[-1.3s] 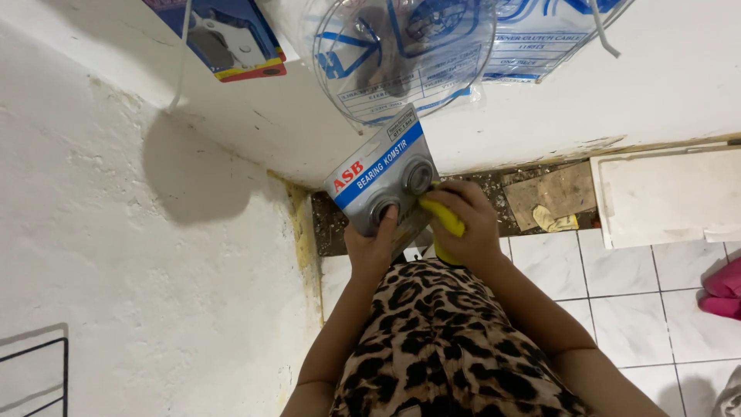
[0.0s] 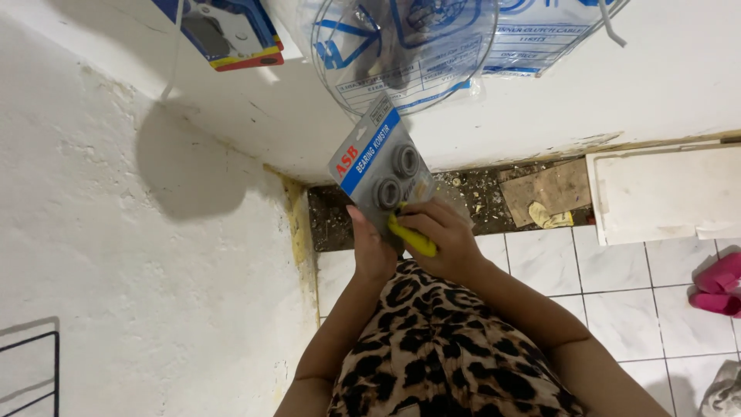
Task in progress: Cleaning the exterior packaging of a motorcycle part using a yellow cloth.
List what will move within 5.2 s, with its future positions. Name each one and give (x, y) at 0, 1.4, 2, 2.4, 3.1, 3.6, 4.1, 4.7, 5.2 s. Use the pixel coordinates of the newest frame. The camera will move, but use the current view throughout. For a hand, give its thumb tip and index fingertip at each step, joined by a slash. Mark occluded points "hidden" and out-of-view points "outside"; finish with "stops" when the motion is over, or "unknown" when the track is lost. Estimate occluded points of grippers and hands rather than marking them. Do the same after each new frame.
ASB bearing blister pack: (386, 176) (411, 181) (408, 189) (419, 197) (414, 198) (418, 195) (413, 198) (422, 199) (419, 197)
yellow cloth: (412, 237) (404, 236) (436, 209) (412, 214) (418, 201) (408, 215) (409, 205) (419, 206) (427, 192)
left hand: (342, 199)/(387, 174) (343, 200)/(401, 180) (365, 188)/(408, 182) (375, 202)/(411, 208) (369, 213)/(403, 225) (371, 221)/(404, 212) (375, 208)/(393, 234) (383, 215)/(411, 224) (397, 217)/(392, 250)
right hand: (399, 230)/(399, 223) (390, 227)/(392, 213) (427, 189)/(428, 180) (393, 204)/(390, 192) (409, 195)/(406, 172) (393, 210)/(390, 194) (445, 212)/(405, 167) (415, 201)/(423, 185) (452, 166)/(444, 175)

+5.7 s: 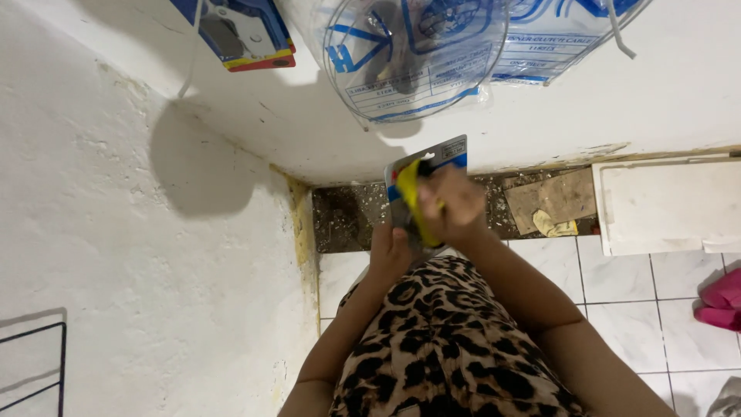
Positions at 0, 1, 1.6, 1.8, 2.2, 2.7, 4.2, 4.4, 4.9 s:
yellow cloth: (417, 202) (401, 208) (427, 200) (401, 216) (427, 214) (429, 222) (444, 217) (449, 208) (456, 195)
left hand: (397, 231)/(424, 223) (410, 250)/(419, 244) (408, 236)/(424, 224) (394, 244)/(422, 231) (393, 239)/(412, 230) (408, 242)/(410, 232) (407, 242)/(413, 238) (404, 242)/(412, 240) (405, 251)/(412, 233)
right hand: (416, 184)/(428, 193) (395, 205)/(401, 202) (423, 183)/(434, 188) (401, 221)/(412, 225) (422, 199)/(428, 209) (416, 198)/(421, 208) (441, 188)/(445, 202) (450, 181)/(454, 191) (461, 163)/(462, 173)

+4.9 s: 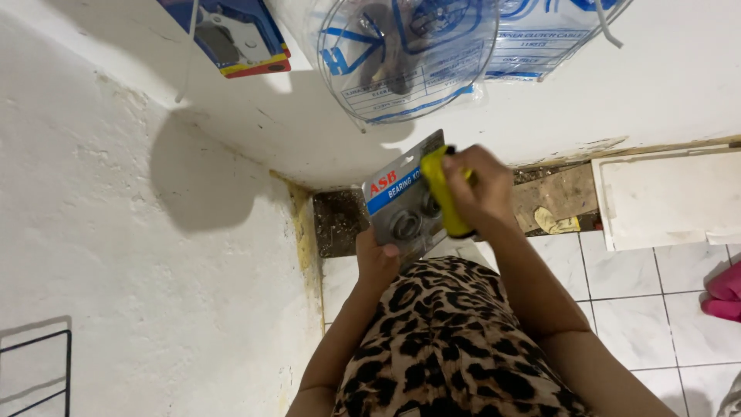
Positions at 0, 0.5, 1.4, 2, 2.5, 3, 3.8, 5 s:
ASB bearing blister pack: (410, 202) (411, 201) (412, 205) (413, 192) (430, 187) (415, 176) (416, 159) (427, 153)
yellow cloth: (446, 192) (452, 181) (462, 170) (424, 199) (444, 171) (485, 174) (500, 176) (522, 193)
left hand: (396, 249)/(404, 232) (391, 241)/(401, 243) (392, 250)/(389, 246) (394, 240)/(401, 237) (410, 239)/(418, 206) (353, 192)/(392, 214) (351, 161)/(396, 173) (376, 153)/(395, 161)
right hand: (449, 160)/(451, 171) (458, 148)/(458, 161) (474, 138)/(469, 151) (420, 178)/(421, 186) (449, 146)/(450, 156) (489, 148)/(492, 161) (490, 163)/(496, 165) (506, 181)/(506, 179)

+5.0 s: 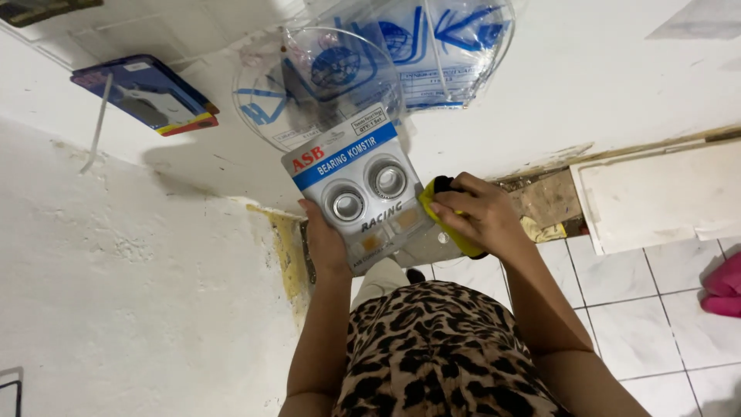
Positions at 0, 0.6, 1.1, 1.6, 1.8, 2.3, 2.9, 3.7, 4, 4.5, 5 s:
ASB bearing blister pack: (359, 185) (345, 180) (335, 186) (341, 189) (343, 185) (345, 187) (349, 180) (339, 176) (342, 182) (340, 181) (366, 192)
yellow cloth: (449, 217) (403, 233) (408, 235) (426, 226) (403, 242) (406, 241) (397, 248) (390, 253) (417, 234) (397, 243) (418, 215)
left hand: (303, 192)/(334, 194) (381, 217)/(302, 212) (284, 231)/(310, 208) (293, 223)/(315, 204) (291, 224)/(316, 204) (290, 215)/(321, 195) (294, 222)/(325, 198) (288, 216)/(316, 194) (286, 226)/(320, 195) (286, 226)/(322, 198) (326, 231)/(339, 224)
right hand: (432, 207)/(434, 204) (400, 241)/(404, 238) (402, 230)/(409, 232) (421, 205)/(430, 221) (393, 239)/(412, 250) (387, 244)/(408, 250) (381, 253)/(407, 263) (374, 265)/(402, 272) (401, 221)/(425, 238) (381, 248)/(406, 254) (411, 202)/(419, 205)

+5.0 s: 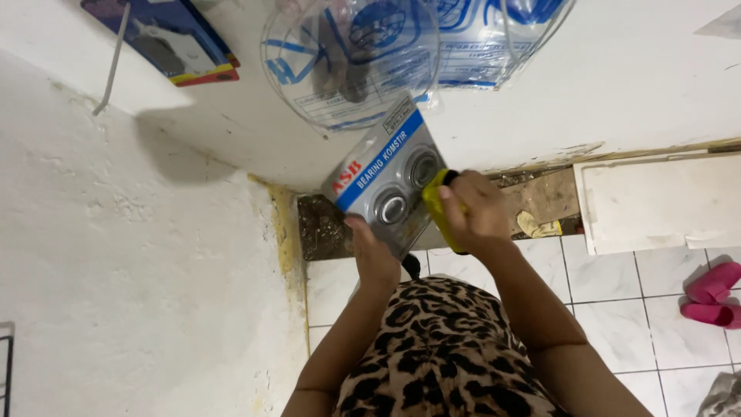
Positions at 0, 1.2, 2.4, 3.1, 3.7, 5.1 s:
ASB bearing blister pack: (389, 177) (373, 164) (379, 160) (392, 172) (385, 169) (423, 192)
yellow cloth: (443, 206) (444, 190) (417, 207) (441, 214) (416, 217) (435, 204)
left hand: (347, 215)/(356, 208) (330, 210)/(356, 187) (336, 197)/(370, 170) (349, 210)/(386, 194) (333, 186)/(382, 171) (400, 212)/(412, 203)
right hand: (438, 192)/(445, 196) (436, 191)/(453, 161) (403, 211)/(411, 196) (424, 197)/(440, 200) (403, 212)/(409, 212) (421, 187)/(431, 181)

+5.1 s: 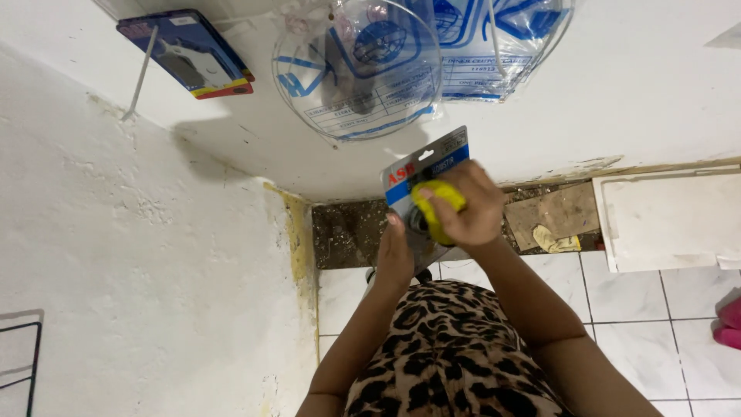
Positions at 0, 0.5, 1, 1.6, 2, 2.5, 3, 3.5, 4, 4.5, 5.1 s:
ASB bearing blister pack: (426, 195) (431, 218) (435, 224) (439, 223) (435, 228) (431, 232) (427, 219) (425, 197) (418, 179) (402, 158) (404, 170)
yellow cloth: (437, 206) (438, 202) (433, 205) (411, 238) (406, 251) (421, 220) (434, 189) (408, 204) (437, 176) (427, 165) (451, 150)
left hand: (402, 212)/(415, 206) (446, 250)/(430, 219) (435, 251)/(418, 243) (423, 253)/(408, 232) (417, 258)/(404, 225) (420, 260)/(405, 244) (424, 249)/(408, 230) (410, 228)/(403, 209) (412, 215)/(406, 204) (396, 196)/(392, 182) (406, 208)/(396, 191)
right hand: (423, 190)/(434, 184) (419, 181)/(433, 175) (420, 202)/(426, 190) (404, 247)/(408, 236) (399, 266)/(400, 252) (404, 229)/(415, 217) (426, 176)/(431, 168) (396, 207)/(408, 199) (428, 167)/(437, 161) (417, 153)/(428, 141) (446, 127)/(454, 126)

